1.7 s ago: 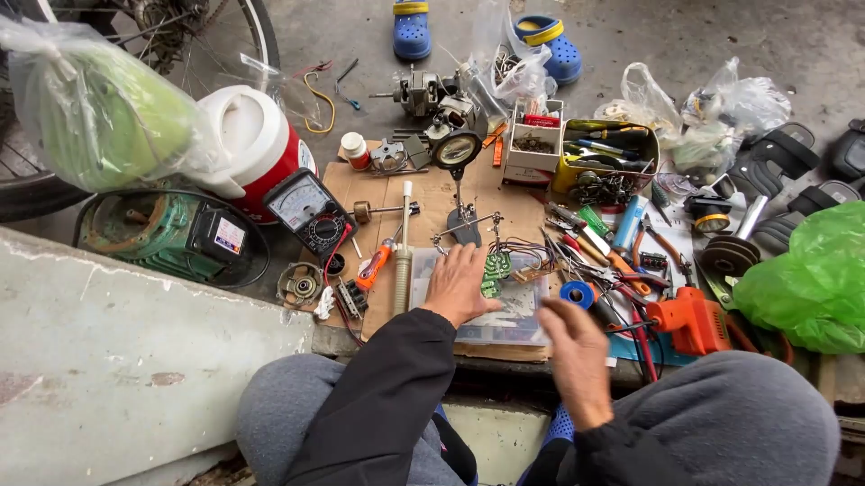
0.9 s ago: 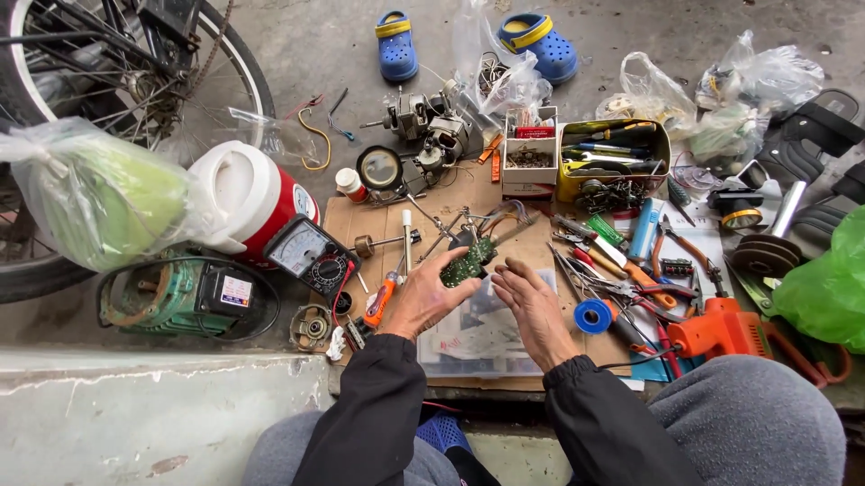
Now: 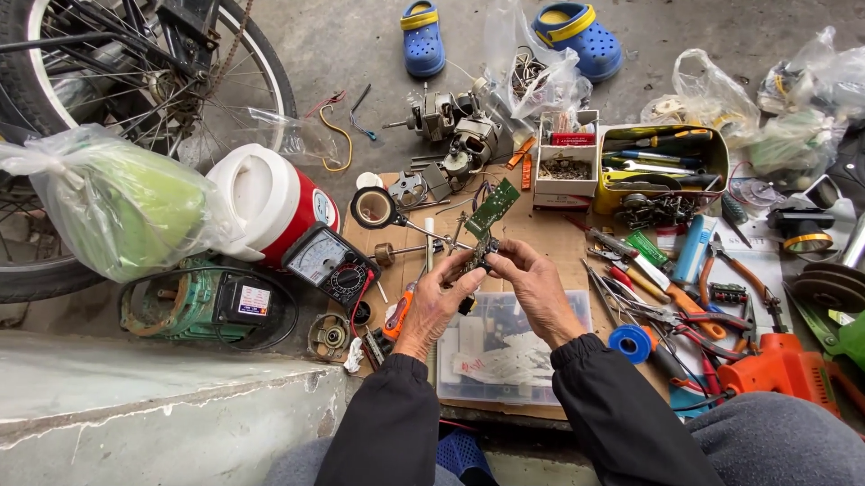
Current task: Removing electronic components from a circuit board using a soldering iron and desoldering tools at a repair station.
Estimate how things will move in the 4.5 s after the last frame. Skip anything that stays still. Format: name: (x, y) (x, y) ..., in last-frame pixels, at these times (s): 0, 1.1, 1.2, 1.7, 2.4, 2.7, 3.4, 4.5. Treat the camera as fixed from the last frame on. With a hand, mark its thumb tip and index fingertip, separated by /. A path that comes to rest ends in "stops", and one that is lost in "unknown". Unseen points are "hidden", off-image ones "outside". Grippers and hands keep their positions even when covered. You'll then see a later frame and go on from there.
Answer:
green circuit board assembly: (476, 263) (472, 287) (472, 295) (479, 309) (473, 306) (476, 309) (453, 361) (453, 361)
helping-hands stand with magnifier: (422, 234) (417, 246) (417, 253) (430, 279) (449, 270) (446, 274) (417, 347) (417, 347)
small black rotary switch: (488, 248) (486, 252) (484, 253) (479, 266) (530, 245) (564, 266) (534, 434) (521, 443)
left hand: (486, 275)/(474, 251) (476, 262)/(476, 255) (477, 271)/(476, 258) (477, 284)/(473, 270) (467, 279)/(461, 263) (472, 281)/(465, 264) outside/(520, 425) (526, 478)/(514, 431)
right hand: (487, 258)/(492, 244) (492, 266)/(493, 251) (484, 271)/(488, 255) (480, 279)/(482, 264) (535, 251)/(530, 235) (590, 269)/(563, 255) (565, 429)/(535, 423) (547, 445)/(526, 437)

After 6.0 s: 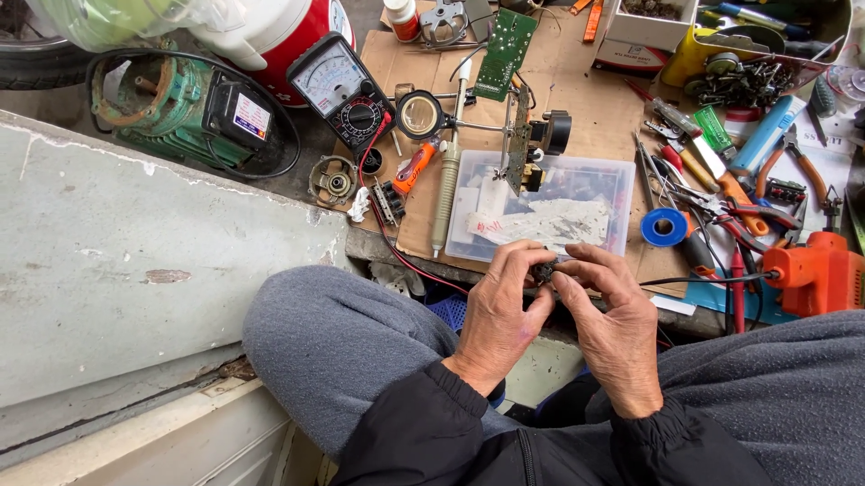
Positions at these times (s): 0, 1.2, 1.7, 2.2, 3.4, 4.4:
small black rotary switch: (543, 273) (552, 267) (554, 266) (554, 268) (552, 255) (551, 258)
left hand: (545, 293)/(548, 253) (557, 289)/(546, 255) (559, 287)/(545, 252) (557, 290)/(551, 257) (534, 263)/(547, 239) (530, 261)/(550, 237)
right hand: (555, 286)/(555, 272) (582, 272)/(565, 255) (582, 273)/(562, 262) (582, 274)/(565, 259) (565, 284)/(568, 249) (571, 279)/(573, 246)

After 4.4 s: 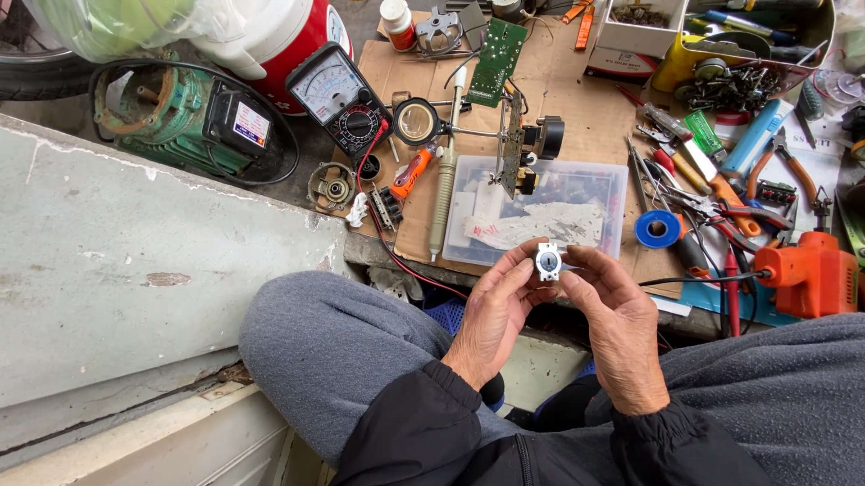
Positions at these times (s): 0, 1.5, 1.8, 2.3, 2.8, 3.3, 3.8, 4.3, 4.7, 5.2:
left hand: (527, 265)/(546, 241) (545, 287)/(532, 233) (547, 289)/(532, 234) (551, 288)/(530, 234) (553, 288)/(534, 235) (557, 290)/(537, 235) (557, 291)/(538, 237) (558, 294)/(543, 240) (523, 266)/(534, 253) (521, 265)/(541, 264)
right hand: (567, 283)/(569, 250) (581, 277)/(575, 247) (578, 276)/(570, 251) (574, 278)/(560, 262) (576, 278)/(563, 265) (578, 279)/(564, 262) (576, 280)/(562, 268) (578, 278)/(565, 259) (566, 284)/(565, 256) (537, 300)/(552, 253)

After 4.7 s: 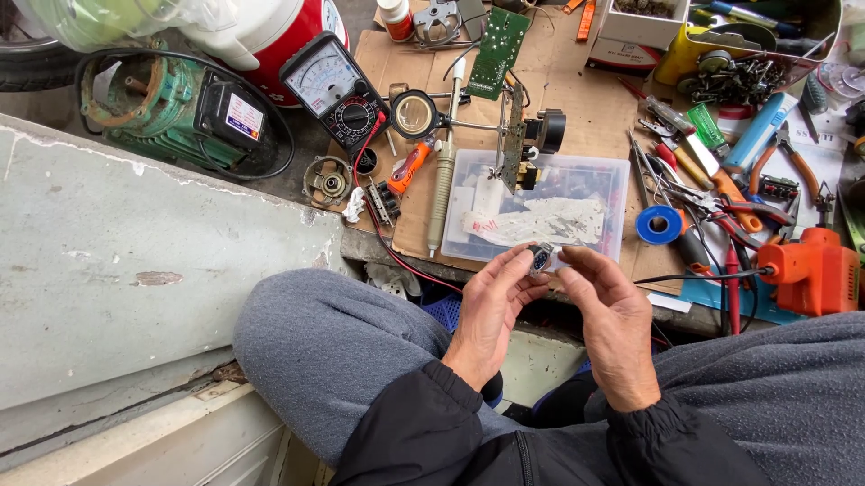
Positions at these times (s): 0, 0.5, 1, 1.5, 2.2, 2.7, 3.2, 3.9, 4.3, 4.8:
small black rotary switch: (542, 258) (544, 261) (541, 257) (543, 258) (540, 253) (541, 252) (525, 248) (541, 218) (545, 175) (564, 208)
left hand: (523, 260)/(533, 247) (521, 259)/(540, 258) (523, 261)/(529, 256) (530, 264)/(531, 252) (542, 274)/(529, 248) (543, 277)/(529, 248) (513, 258)/(520, 235) (538, 223)/(542, 210) (541, 176)/(550, 173) (570, 211)/(561, 201)
right hand: (567, 278)/(565, 250) (537, 294)/(552, 246) (542, 290)/(552, 244) (546, 289)/(551, 248) (550, 288)/(555, 251) (552, 286)/(551, 250) (546, 290)/(539, 257) (570, 262)/(579, 222) (675, 151)/(670, 160) (684, 115)/(688, 116)

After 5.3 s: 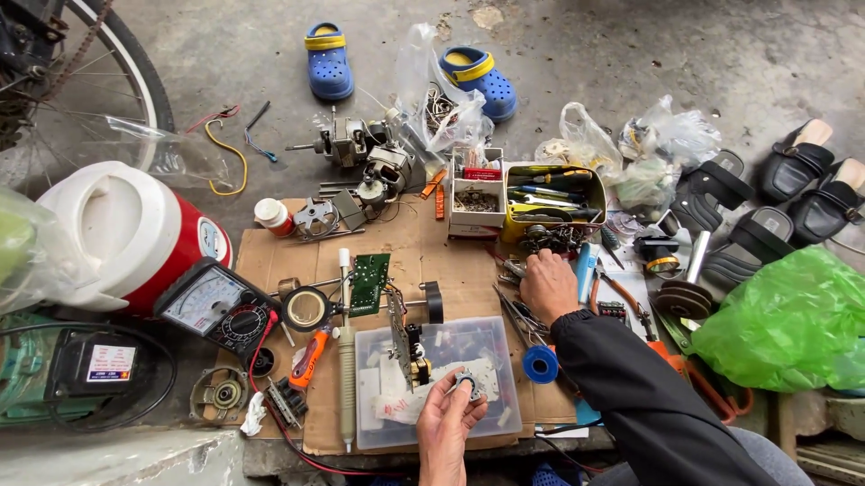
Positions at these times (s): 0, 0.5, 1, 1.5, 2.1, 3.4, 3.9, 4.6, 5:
small black rotary switch: (466, 385) (466, 385) (453, 393) (459, 398) (460, 394) (454, 397) (455, 399) (457, 397) (459, 432)
thin metal blade tool: hidden hidden hidden hidden hidden hidden hidden (556, 292) (516, 469)
left hand: (466, 387)/(464, 372) (468, 387)/(460, 373) (455, 396)/(450, 380) (449, 388)/(456, 388) (473, 404)/(456, 376) (451, 396)/(452, 384) (446, 396)/(453, 386) (439, 397)/(453, 381) (439, 440)/(448, 411)
right hand: (532, 278)/(535, 273) (555, 303)/(566, 305) (589, 193)/(588, 177) (678, 219)/(677, 208) (716, 353)/(706, 338) (542, 378)/(538, 347) (519, 325)/(528, 327) (562, 295)/(556, 285) outside/(525, 465)

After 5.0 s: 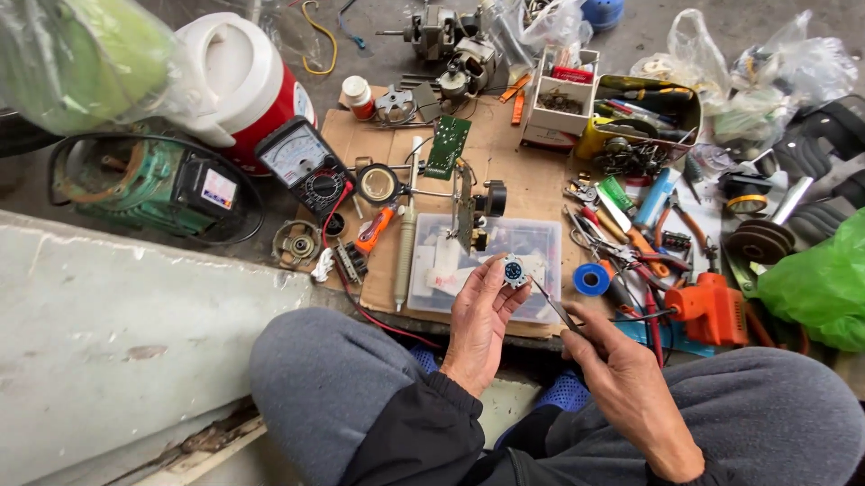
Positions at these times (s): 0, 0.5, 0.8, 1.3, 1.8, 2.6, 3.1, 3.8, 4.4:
small black rotary switch: (514, 271) (506, 286) (505, 285) (504, 281) (503, 284) (503, 286) (501, 282) (506, 288) (499, 285)
thin metal blade tool: (558, 309) (535, 316) (531, 318) (530, 315) (521, 319) (520, 319) (530, 310) (532, 313) (522, 317)
left hand: (496, 270)/(505, 257) (493, 288)/(498, 271) (493, 290)/(494, 273) (488, 286)/(491, 273) (487, 286)/(493, 270) (487, 285)/(494, 273) (482, 282)/(492, 265) (491, 283)/(501, 267) (486, 284)/(494, 267)
right hand: (568, 345)/(566, 310) (551, 348)/(549, 324) (546, 346)/(542, 332) (541, 347)/(541, 325) (527, 350)/(517, 343) (528, 350)/(519, 346) (543, 344)/(541, 322) (549, 349)/(541, 312) (532, 346)/(522, 314)

